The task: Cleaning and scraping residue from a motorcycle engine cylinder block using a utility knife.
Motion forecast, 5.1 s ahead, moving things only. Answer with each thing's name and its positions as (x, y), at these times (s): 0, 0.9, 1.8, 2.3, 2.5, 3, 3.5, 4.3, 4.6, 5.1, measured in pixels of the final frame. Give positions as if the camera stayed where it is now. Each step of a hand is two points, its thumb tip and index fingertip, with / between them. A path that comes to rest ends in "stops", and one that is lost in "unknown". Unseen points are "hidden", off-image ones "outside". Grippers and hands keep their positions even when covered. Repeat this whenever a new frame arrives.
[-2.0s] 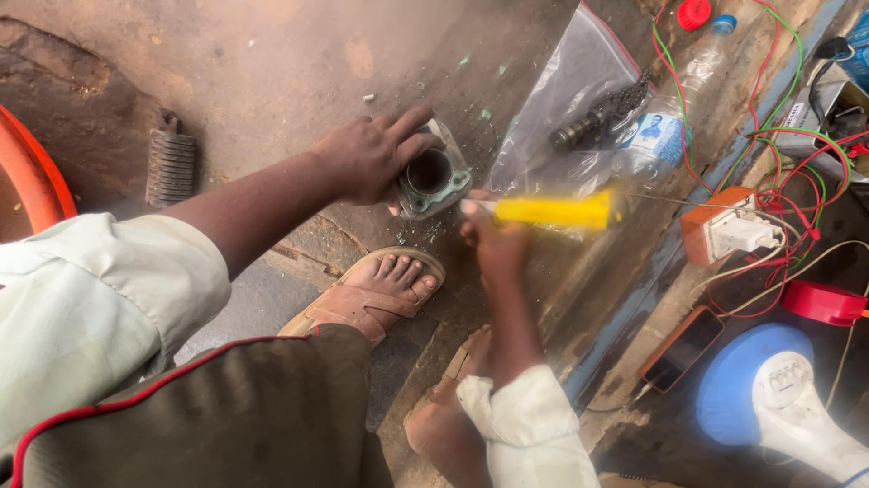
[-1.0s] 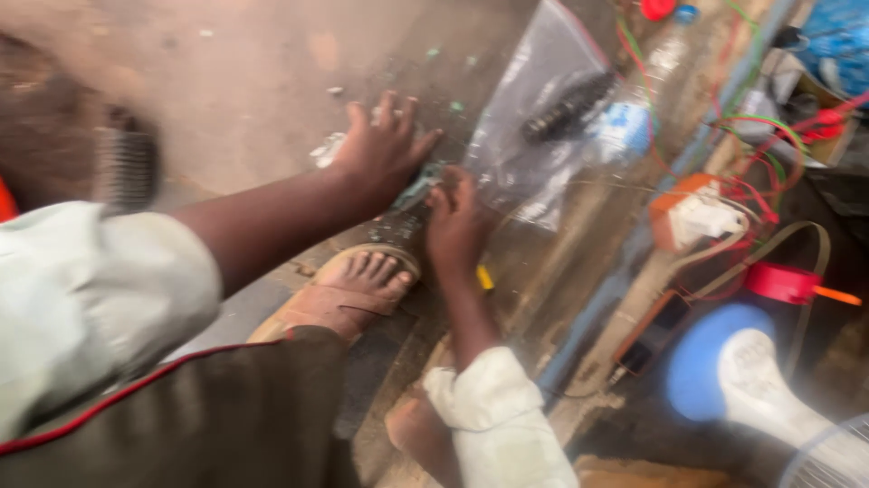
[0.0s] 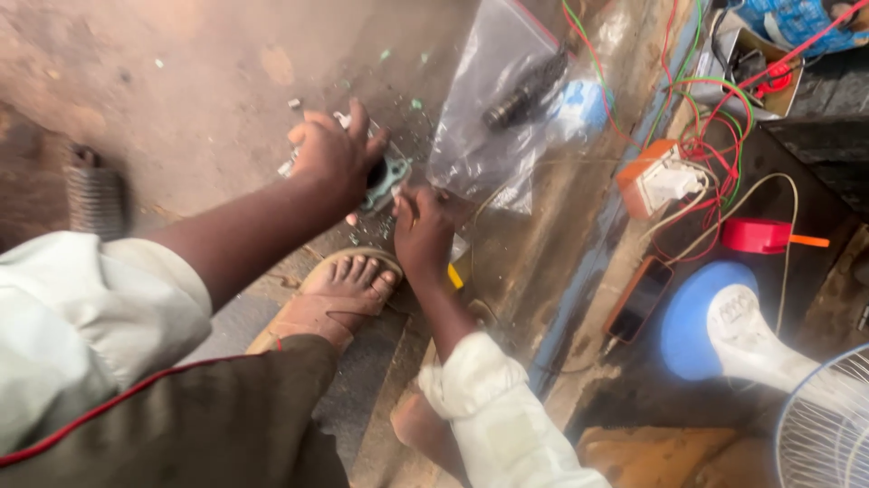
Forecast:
yellow utility knife: (451, 272) (446, 266) (457, 271) (457, 274) (459, 261) (455, 264) (447, 276) (459, 263) (598, 344) hidden
right hand: (405, 196)/(405, 185) (397, 190)/(400, 182) (394, 192)/(395, 183) (399, 198)/(400, 192) (398, 194)/(398, 189) (394, 190)/(396, 189) (390, 199)/(390, 190) (402, 183)/(403, 173) (637, 252)/(631, 247) (662, 306)/(676, 310)

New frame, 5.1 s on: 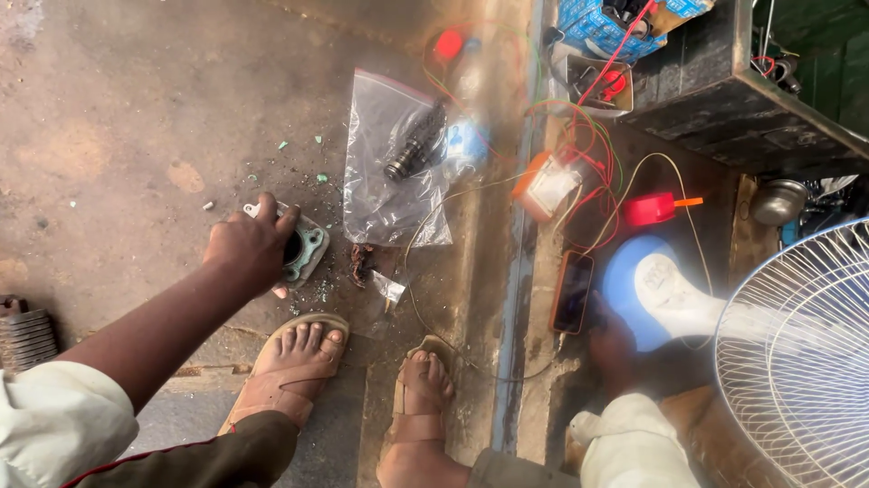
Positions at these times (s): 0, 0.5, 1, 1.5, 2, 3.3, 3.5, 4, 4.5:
yellow utility knife: hidden hidden hidden hidden (432, 327) (370, 287) stops
left hand: (287, 288)/(297, 206) (284, 280)/(297, 205) (284, 285)/(297, 209) (288, 284)/(301, 210) (282, 303)/(295, 209) (304, 280)/(306, 213) (296, 300)/(309, 218) (293, 265)/(306, 214) (291, 264)/(306, 212)
right hand: (595, 285)/(609, 286) (588, 347)/(601, 346) (591, 334)/(600, 332) (596, 314)/(601, 312) (376, 271)/(388, 269) (329, 263)/(327, 244) (337, 263)/(334, 255) stops

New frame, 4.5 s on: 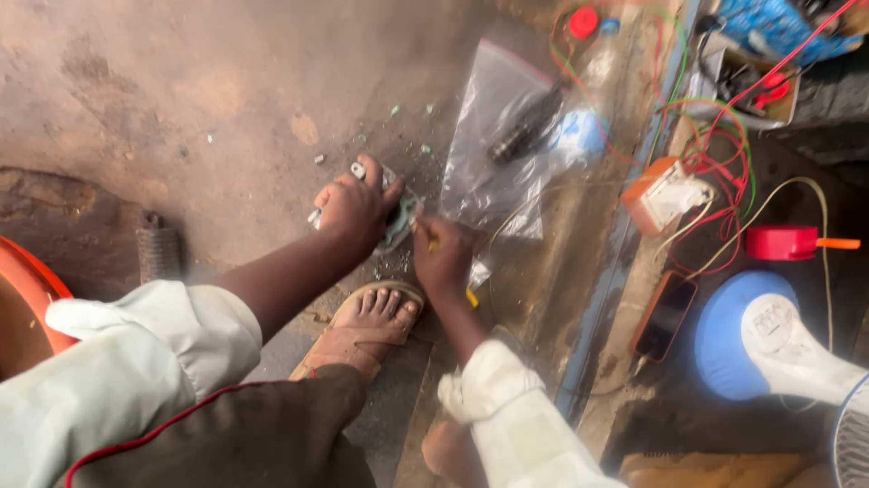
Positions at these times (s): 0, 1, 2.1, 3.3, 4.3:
yellow utility knife: (444, 259) (442, 268) (436, 276) (440, 270) (432, 282)

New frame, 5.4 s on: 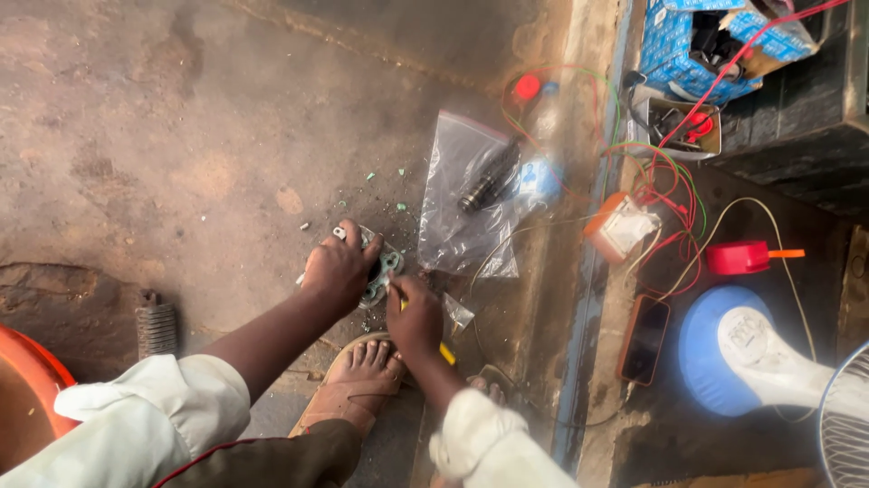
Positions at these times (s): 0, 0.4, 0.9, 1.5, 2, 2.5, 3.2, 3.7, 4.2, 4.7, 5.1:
yellow utility knife: (420, 321) (421, 322) (428, 299) (416, 331) (427, 308) (427, 301) (439, 304) (408, 309) (407, 314) (421, 302) (425, 304)
metal engine cylinder block: (361, 267) (362, 269) (360, 267) (360, 276) (360, 266) (357, 265) (363, 268) (342, 257) (349, 258) (357, 262) (361, 264)
left hand: (360, 271)/(378, 230) (359, 272)/(377, 231) (358, 274)/(375, 233) (358, 283)/(375, 237) (356, 273)/(374, 236) (359, 273)/(375, 231) (344, 289)/(369, 232) (336, 288)/(347, 224) (340, 297)/(358, 227) (348, 301)/(344, 216) (352, 298)/(348, 219)
right hand: (391, 286)/(391, 277) (394, 285)/(394, 278) (398, 271)/(401, 269) (390, 292)/(390, 283) (394, 278)/(394, 269) (393, 272)/(395, 265) (398, 269)/(397, 258) (375, 272)/(380, 272) (386, 281)/(391, 277) (394, 274)/(396, 268) (395, 273)/(399, 270)

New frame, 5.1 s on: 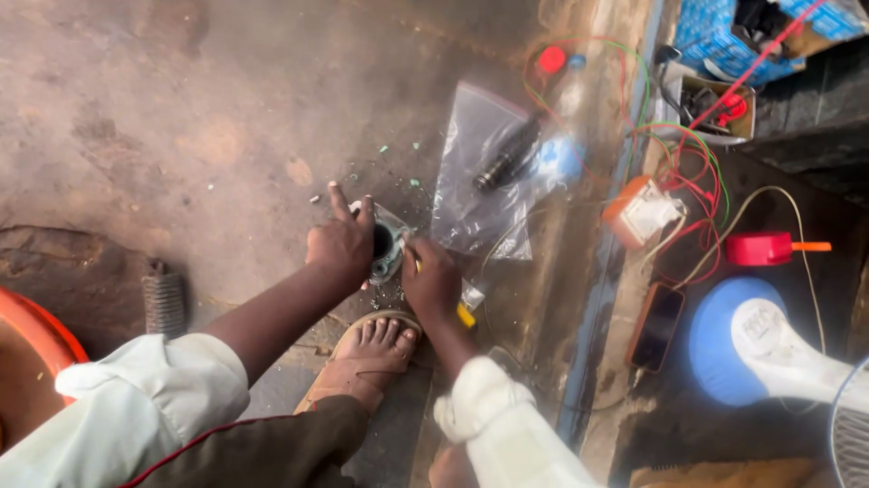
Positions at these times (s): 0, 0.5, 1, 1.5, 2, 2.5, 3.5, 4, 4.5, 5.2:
yellow utility knife: (437, 285) (438, 274) (429, 295) (430, 296) (425, 304) (436, 283) (437, 301) (397, 315) (410, 325) (449, 312)
left hand: (363, 275)/(362, 194) (363, 285)/(363, 191) (362, 284)/(368, 193) (358, 271)/(361, 192) (358, 279)/(361, 192) (362, 272)/(363, 194) (359, 283)/(364, 194) (361, 284)/(362, 193) (361, 284)/(362, 193) (276, 234)/(266, 143)
right hand: (408, 251)/(412, 249) (408, 237)/(409, 229) (405, 261)/(407, 259) (398, 259)/(399, 253) (384, 270)/(388, 267) (402, 245)/(403, 235) (394, 263)/(394, 249) (393, 255)/(395, 241) (391, 264)/(392, 249) (436, 264)/(433, 246)

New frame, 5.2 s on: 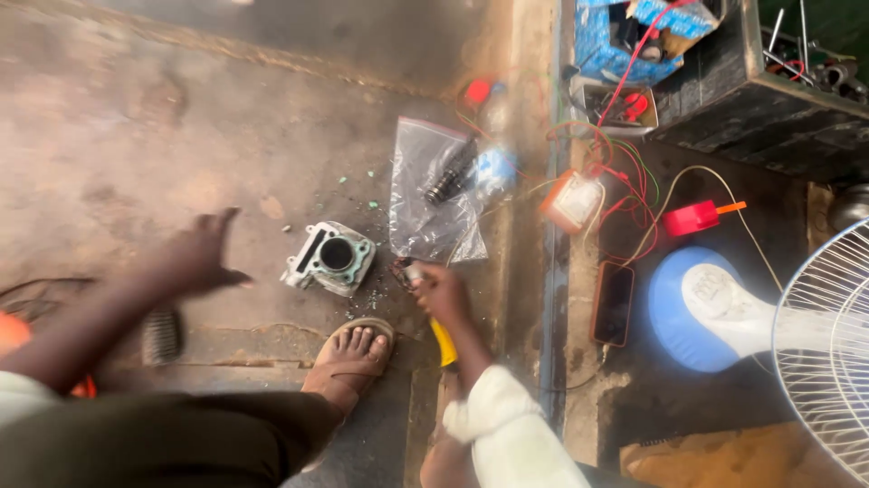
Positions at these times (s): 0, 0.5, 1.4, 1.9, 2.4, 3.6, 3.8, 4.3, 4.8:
yellow utility knife: (436, 324) (432, 283) (410, 249) (396, 256) (393, 276) (402, 297) (407, 291) (414, 294) (400, 270)
metal engine cylinder block: (333, 259) (333, 259) (364, 268) (351, 262) (341, 265) (334, 274) (340, 273) (341, 269) (346, 274)
left hand: (257, 269)/(239, 187) (302, 53)/(290, 27) (375, 297)/(328, 218) (375, 290)/(321, 219) (363, 290)/(324, 224) (354, 293)/(323, 226) (355, 290)/(324, 226) (357, 296)/(323, 226) (358, 299)/(334, 232)
right hand: (417, 279)/(412, 263) (430, 270)/(432, 267) (395, 245)/(396, 232) (384, 248)/(383, 240) (384, 263)/(382, 254) (374, 271)/(371, 263) (376, 260)/(373, 248) (373, 269)/(372, 260) (382, 263)/(382, 250)

